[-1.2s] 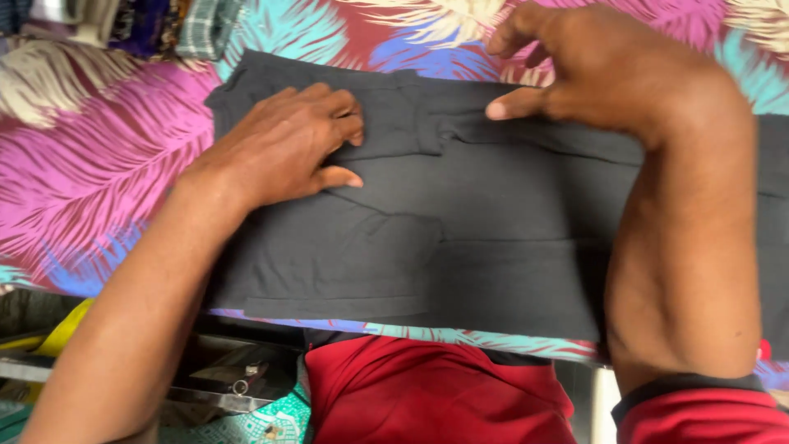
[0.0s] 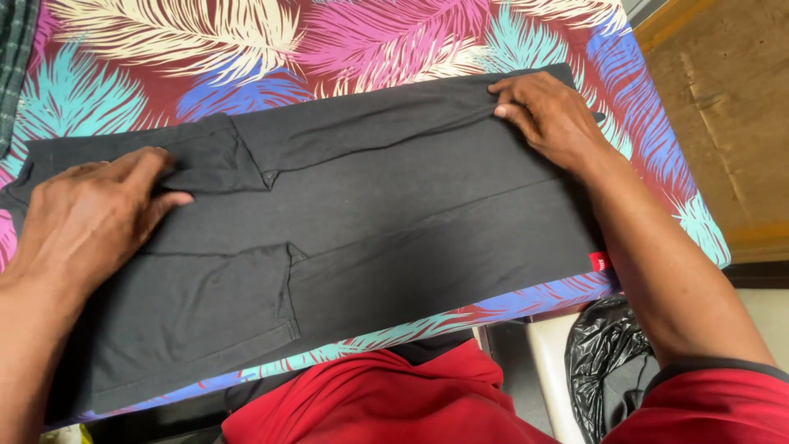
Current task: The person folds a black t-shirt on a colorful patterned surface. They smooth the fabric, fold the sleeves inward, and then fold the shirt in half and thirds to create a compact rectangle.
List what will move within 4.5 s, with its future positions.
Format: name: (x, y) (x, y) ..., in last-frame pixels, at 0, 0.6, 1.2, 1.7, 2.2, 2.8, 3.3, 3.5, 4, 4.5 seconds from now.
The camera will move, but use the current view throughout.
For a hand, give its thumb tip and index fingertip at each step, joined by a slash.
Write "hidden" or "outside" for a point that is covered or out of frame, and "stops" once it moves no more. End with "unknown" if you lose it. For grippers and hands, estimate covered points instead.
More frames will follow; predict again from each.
black t-shirt: (351, 212) (341, 203) (342, 208) (340, 209) (332, 222) (335, 228) (340, 228) (336, 227) (336, 221) (349, 224)
left hand: (185, 203)/(159, 168) (125, 172)/(136, 155) (95, 205)/(140, 179) (105, 199)/(133, 190) (125, 234)/(135, 207) (73, 243)/(122, 206) unknown
right hand: (496, 110)/(504, 108) (548, 95)/(549, 89) (581, 136)/(541, 94) (569, 146)/(548, 103) (572, 156)/(548, 109) (615, 134)/(581, 105) (615, 143)/(583, 116) (636, 169)/(584, 124) (463, 135)/(432, 109) (125, 256)/(87, 212)

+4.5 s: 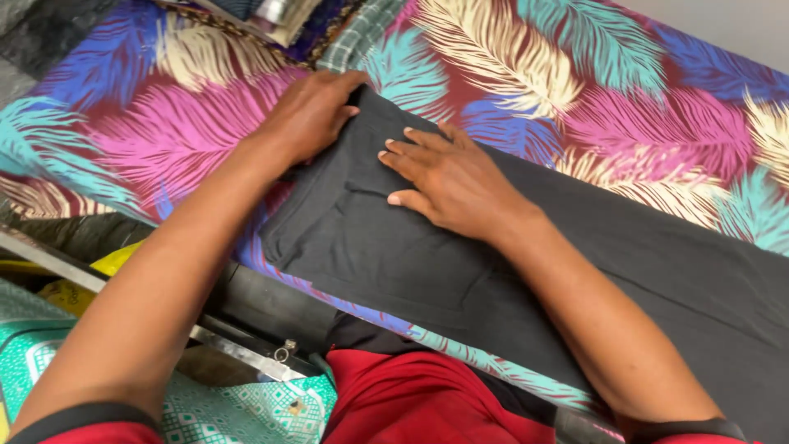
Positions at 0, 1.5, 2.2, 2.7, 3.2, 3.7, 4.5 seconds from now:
black t-shirt: (549, 274) (542, 277) (553, 271) (548, 270) (544, 269) (545, 270) (532, 263)
left hand: (354, 113)/(369, 80) (404, 180)/(413, 132) (417, 138)/(420, 97) (397, 183)/(438, 132) (384, 188)/(406, 143) (421, 215)/(448, 169) (490, 246)/(498, 202)
right hand: (394, 199)/(387, 154) (458, 190)/(468, 153) (489, 162)/(498, 144) (478, 179)/(473, 153) (467, 194)/(484, 155) (461, 230)/(469, 182) (568, 282)/(577, 217)

